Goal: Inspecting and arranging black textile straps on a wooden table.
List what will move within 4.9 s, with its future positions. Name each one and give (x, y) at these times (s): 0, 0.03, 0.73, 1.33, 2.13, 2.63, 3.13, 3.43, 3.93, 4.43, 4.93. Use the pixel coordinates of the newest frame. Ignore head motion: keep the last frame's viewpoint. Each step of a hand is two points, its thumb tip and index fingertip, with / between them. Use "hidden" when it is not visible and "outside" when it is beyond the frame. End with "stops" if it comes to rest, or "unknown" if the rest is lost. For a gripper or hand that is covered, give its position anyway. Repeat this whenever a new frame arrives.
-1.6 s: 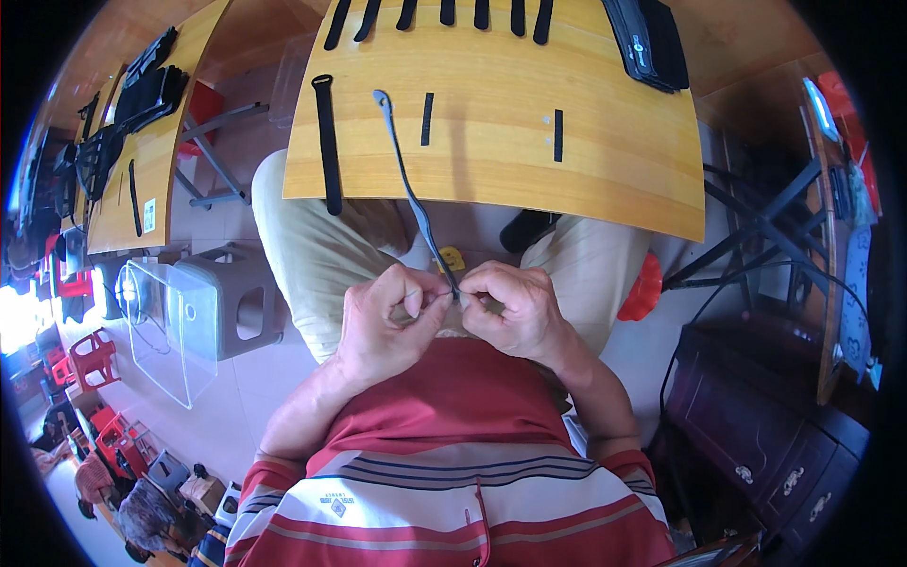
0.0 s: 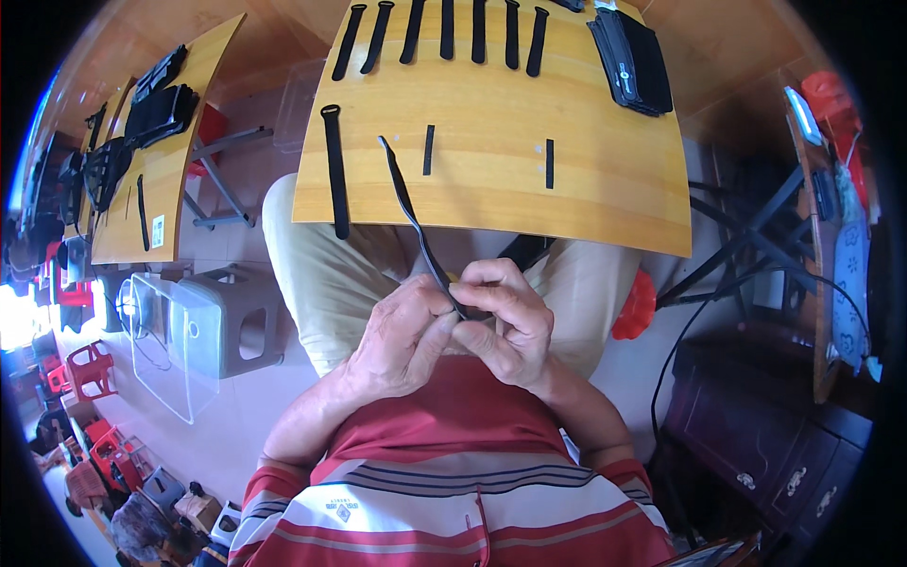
black hook-and-loop strap: (415, 224) (415, 224) (396, 357) (301, 271) (388, 273) (437, 284) (542, 305) (599, 255) (623, 196) stops
black hook-and-loop strap: (417, 224) (416, 224) (705, 182) (654, 150) (611, 169) (665, 197) stops
left hand: (450, 320)/(447, 313) (451, 321)/(448, 314) (246, 452)/(256, 439) (261, 353)/(274, 351) (345, 354)/(348, 360) (397, 360)/(395, 364) (505, 381)/(498, 376) (551, 363)/(550, 353) (538, 335)/(537, 329) (532, 329)/(531, 323) (525, 322)/(523, 318)
right hand: (456, 322)/(454, 292) (457, 322)/(454, 292) (747, 172)/(732, 169) (710, 206)/(705, 201) (627, 235)/(627, 228) (660, 261)/(664, 255) (598, 305)/(602, 275) (586, 282)/(586, 248) (604, 213)/(619, 193) (606, 210)/(625, 195) (612, 212)/(627, 198)

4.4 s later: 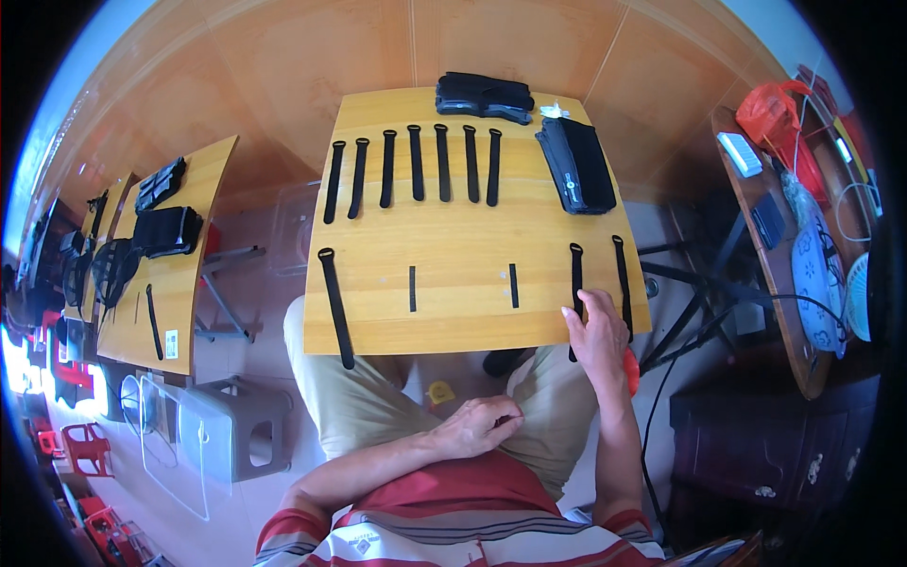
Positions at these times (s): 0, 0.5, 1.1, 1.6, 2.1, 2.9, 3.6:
black hook-and-loop strap: (577, 293) (579, 291) (578, 289) (578, 290) (577, 290) (584, 277) (574, 349)
left hand: (518, 423)/(516, 418) (511, 418)/(509, 415) (506, 415)/(504, 413) (502, 413)/(502, 413) (496, 413)/(497, 413) (493, 410)/(492, 409) (516, 422)/(515, 413)
right hand: (569, 311)/(583, 293) (573, 311)/(586, 295) (573, 312)/(583, 298) (573, 312)/(583, 300) (571, 311)/(581, 297) (574, 300)/(588, 285) (590, 382)/(590, 362)

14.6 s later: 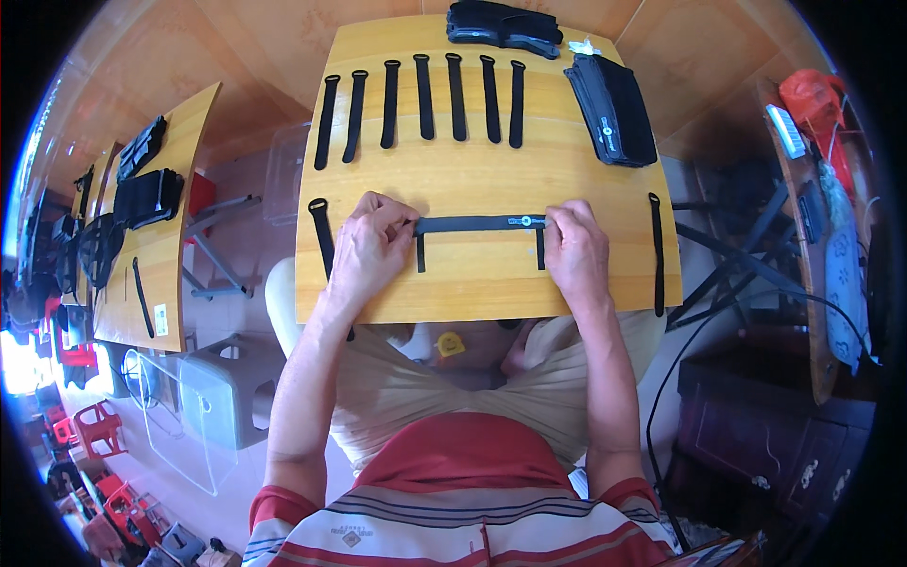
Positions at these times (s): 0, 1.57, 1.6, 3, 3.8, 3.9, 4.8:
black hook-and-loop strap: (659, 254) (659, 254) (659, 254) (649, 277) (528, 335) (512, 319) (483, 234)
left hand: (408, 231)/(411, 219) (429, 257)/(419, 223) (430, 259)/(419, 224) (418, 272)/(404, 234) (448, 328)/(461, 318) (433, 308)/(437, 304) (408, 241)/(405, 242)
right hand: (555, 220)/(552, 212) (502, 260)/(522, 220) (503, 259)/(523, 220) (660, 329)/(662, 310) (592, 343)/(589, 326) (580, 324)/(576, 307) (561, 230)/(557, 222)

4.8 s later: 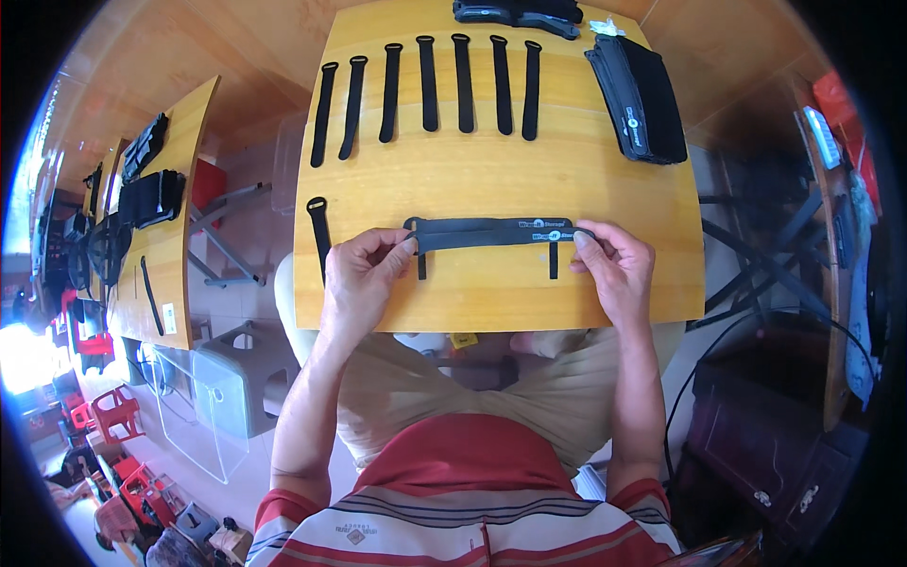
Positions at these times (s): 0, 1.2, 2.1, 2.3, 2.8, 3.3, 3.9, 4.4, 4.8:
right hand: (578, 233)/(574, 224) (576, 234)/(576, 225) (573, 240)/(575, 231) (572, 240)/(575, 233) (575, 240)/(579, 243) stops

